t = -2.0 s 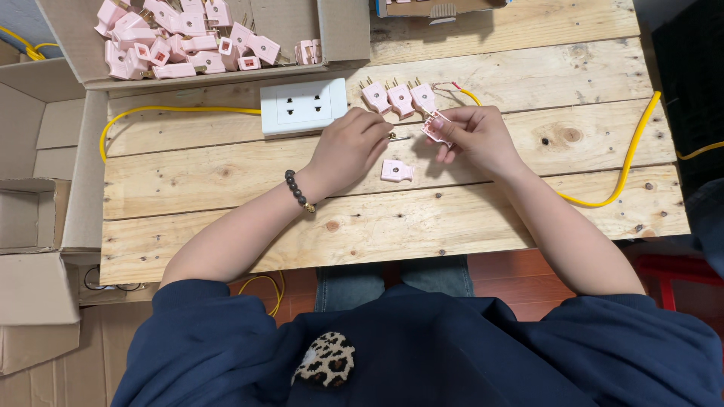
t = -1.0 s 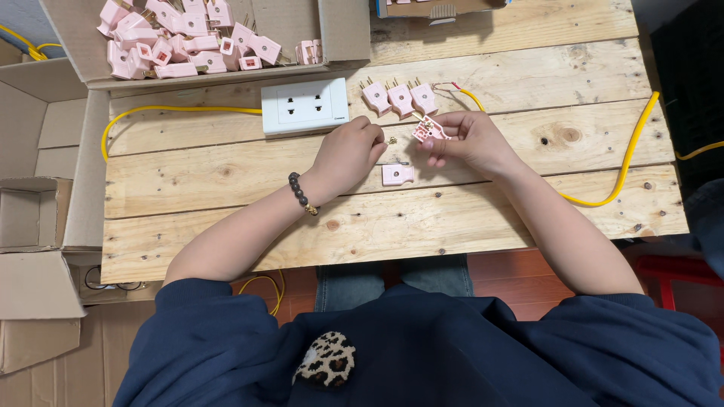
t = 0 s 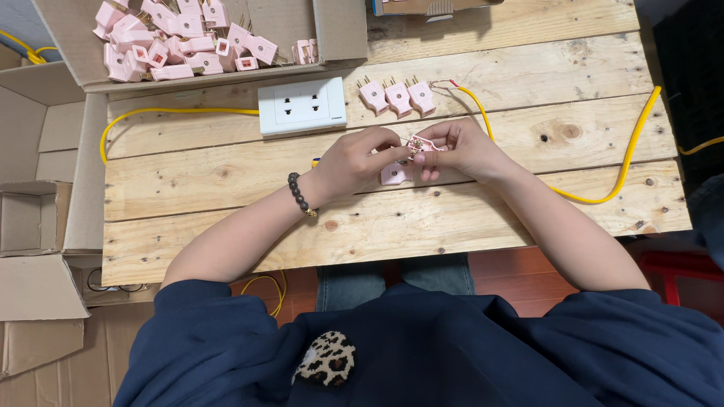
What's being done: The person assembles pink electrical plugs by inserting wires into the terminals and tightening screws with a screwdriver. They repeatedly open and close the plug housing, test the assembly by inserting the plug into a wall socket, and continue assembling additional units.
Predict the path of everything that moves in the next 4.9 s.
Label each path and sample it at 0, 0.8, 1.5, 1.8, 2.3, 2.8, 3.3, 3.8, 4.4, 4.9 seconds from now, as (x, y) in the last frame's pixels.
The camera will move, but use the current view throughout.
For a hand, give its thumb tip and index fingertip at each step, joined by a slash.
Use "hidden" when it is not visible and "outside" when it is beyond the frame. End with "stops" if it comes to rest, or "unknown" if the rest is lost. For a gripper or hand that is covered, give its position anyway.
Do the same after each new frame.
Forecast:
pink plug body with brass prongs: (422, 147) (428, 133) (426, 150) (423, 158) (416, 164) (408, 155) (412, 136) (478, 70) (472, 76) (439, 113)
pink plug cover half: (394, 174) (399, 178) (415, 164) (419, 165) (415, 164) (409, 152) (413, 136) hidden hidden hidden
left hand: (398, 149)/(405, 152) (399, 189)/(397, 171) (408, 173)/(416, 160) (411, 171)/(417, 159) (409, 171)/(413, 164) (400, 158)/(409, 134) (389, 133)/(401, 122) (407, 149)/(415, 141) (426, 140)/(431, 136) (414, 115)/(416, 113)
right hand: (416, 165)/(408, 147) (431, 120)/(421, 126) (425, 134)/(414, 149) (419, 139)/(414, 164) (419, 169)/(400, 159) (412, 171)/(398, 143) (414, 149)/(404, 131) (474, 81)/(465, 80) (471, 85)/(463, 84) (439, 122)/(432, 107)

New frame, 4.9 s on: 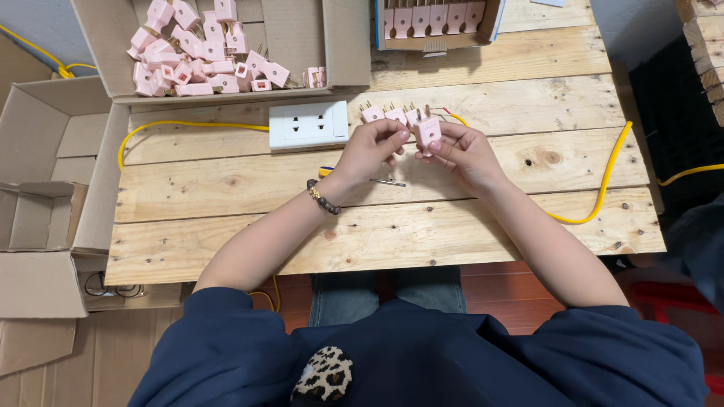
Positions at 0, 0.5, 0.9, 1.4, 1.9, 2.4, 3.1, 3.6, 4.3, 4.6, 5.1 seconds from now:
pink plug body with brass prongs: (429, 133) (419, 138) (422, 137) (419, 140) (418, 143) (414, 141) (416, 144) (445, 116) (444, 118) (435, 125) (425, 138)
left hand: (407, 134)/(409, 133) (409, 138)/(416, 136) (406, 126)/(420, 132) (415, 138)/(422, 145) (419, 139)/(421, 141) (411, 139)/(416, 149) (416, 145)/(411, 141) (400, 120)/(405, 122) (404, 156)/(407, 156) (403, 157)/(404, 159) (409, 139)/(397, 129)
right hand: (429, 141)/(423, 128) (421, 147)/(417, 132) (421, 147)/(419, 133) (418, 152)/(418, 136) (418, 156)/(419, 133) (413, 158)/(413, 132) (420, 154)/(419, 143) (445, 127)/(441, 121) (445, 127)/(440, 124) (434, 136)/(432, 131) (423, 149)/(422, 131)

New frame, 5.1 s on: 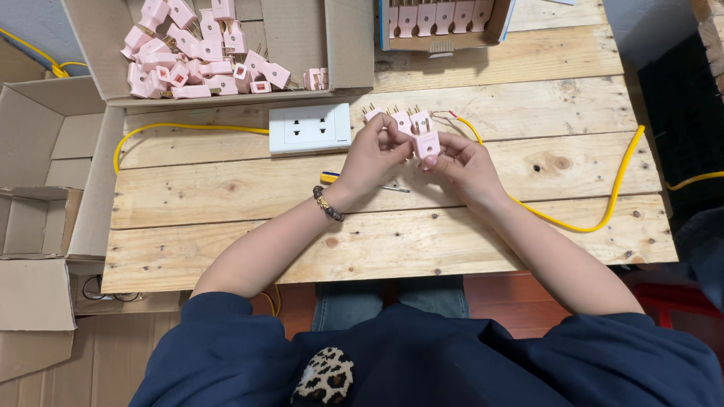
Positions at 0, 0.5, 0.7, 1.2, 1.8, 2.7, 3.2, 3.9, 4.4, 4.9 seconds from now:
pink plug body with brass prongs: (428, 146) (429, 146) (429, 144) (426, 149) (424, 151) (417, 156) stops
yellow and blue screwdriver: (365, 184) (365, 184) (365, 184) (354, 182) (393, 177) (390, 174) (397, 177) (400, 177) (391, 163) (395, 167)
left hand: (411, 148)/(399, 138) (418, 149)/(401, 135) (415, 150)/(402, 131) (336, 191)/(346, 183) (397, 185)/(390, 172) (406, 177)/(401, 169) (402, 176)/(434, 165) (417, 188)/(444, 174) (385, 164)/(412, 133) (408, 175)/(420, 162)
right hand: (425, 158)/(425, 138) (424, 156)/(425, 143) (423, 157)/(424, 147) (421, 159)/(420, 151) (422, 163)/(420, 153) (414, 171)/(417, 158) stops

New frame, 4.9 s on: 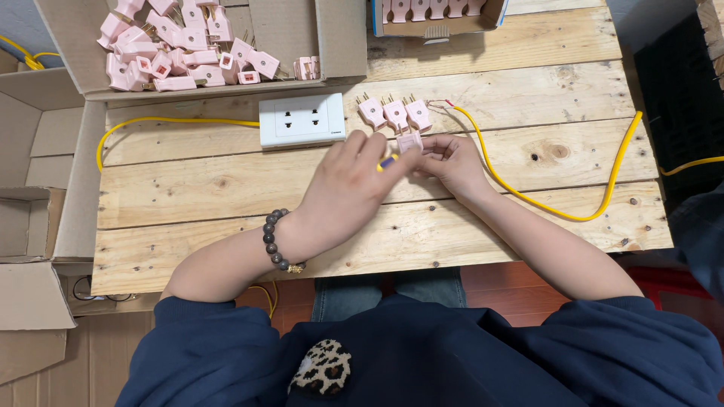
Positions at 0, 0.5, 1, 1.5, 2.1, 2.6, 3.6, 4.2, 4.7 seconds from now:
pink plug body with brass prongs: (409, 144) (409, 144) (410, 144) (407, 146) (413, 149) outside hidden hidden hidden
yellow and blue screwdriver: (388, 162) (385, 166) (389, 163) (384, 163) (445, 260) (437, 264) (437, 256) (434, 248) (434, 246)
pink two-prong plug: (417, 113) (417, 113) (417, 113) (417, 113) (417, 113) (417, 113) (417, 113) (417, 113) (423, 96)
left hand: (402, 170)/(413, 156) (387, 169)/(413, 150) (390, 165)/(416, 149) (387, 165)/(416, 145) (450, 239)/(430, 250) (447, 241)/(424, 254) (446, 235)/(423, 248) (441, 225)/(431, 241) (441, 226)/(429, 241)
right hand: (408, 162)/(411, 147) (409, 159)/(412, 148) (408, 158)/(412, 148) (408, 162)/(411, 152) (413, 152)/(409, 145) outside outside (417, 76)/(415, 59) (427, 124)/(418, 90)

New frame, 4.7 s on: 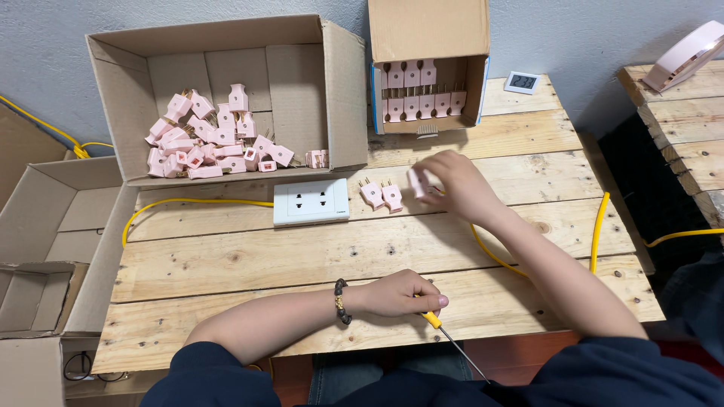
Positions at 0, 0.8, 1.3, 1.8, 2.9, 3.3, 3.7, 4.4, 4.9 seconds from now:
yellow and blue screwdriver: (438, 324) (424, 249) (374, 232) (369, 228) (379, 228) (371, 224) stops
pink two-prong plug: (420, 183) (419, 193) (419, 196) (423, 197) (417, 202) (425, 200) (423, 203) stops
left hand: (443, 304)/(432, 320) (420, 274)/(430, 254) (367, 246)/(368, 232) (360, 241)/(360, 229) (373, 244)/(370, 227) (358, 231)/(361, 219) (350, 226)/(360, 226) (353, 225)/(357, 216) (346, 220)/(354, 224)
right hand: (425, 206)/(415, 178) (422, 202)/(424, 173) (422, 207)/(415, 191) (419, 208)/(413, 191) (424, 207)/(417, 191) (428, 215)/(430, 189) stops

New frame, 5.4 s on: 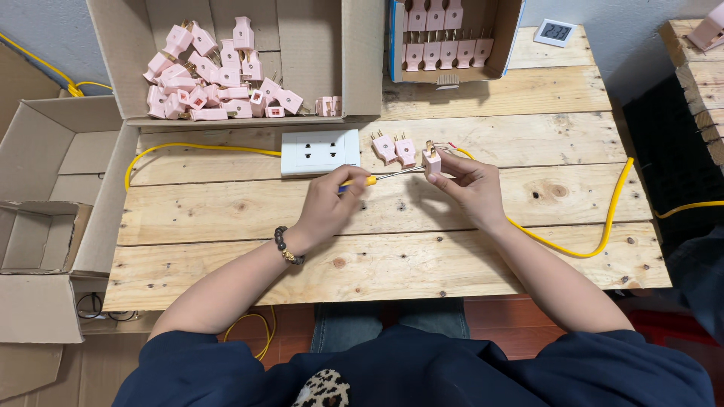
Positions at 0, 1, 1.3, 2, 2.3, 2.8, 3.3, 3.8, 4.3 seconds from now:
yellow and blue screwdriver: (374, 179) (375, 174) (378, 173) (372, 189) (374, 200) (365, 175) (381, 185) stops
pink two-prong plug: (431, 163) (433, 162) (436, 158) (419, 193) (414, 192) (431, 161) (436, 156) (430, 162) (436, 161)
left hand: (357, 173)/(368, 182) (362, 182)/(366, 176) (372, 184)/(367, 164) (365, 186)/(364, 183) (378, 204)/(372, 189) (354, 173)/(365, 165) (376, 196)/(382, 182) stops
right hand: (433, 177)/(439, 146) (433, 176)/(440, 145) (437, 173)/(442, 146) (420, 211)/(414, 183) (413, 207)/(411, 184) (440, 162)/(425, 160) (449, 154)/(436, 156) (436, 165)/(430, 156) (444, 166)/(445, 154)

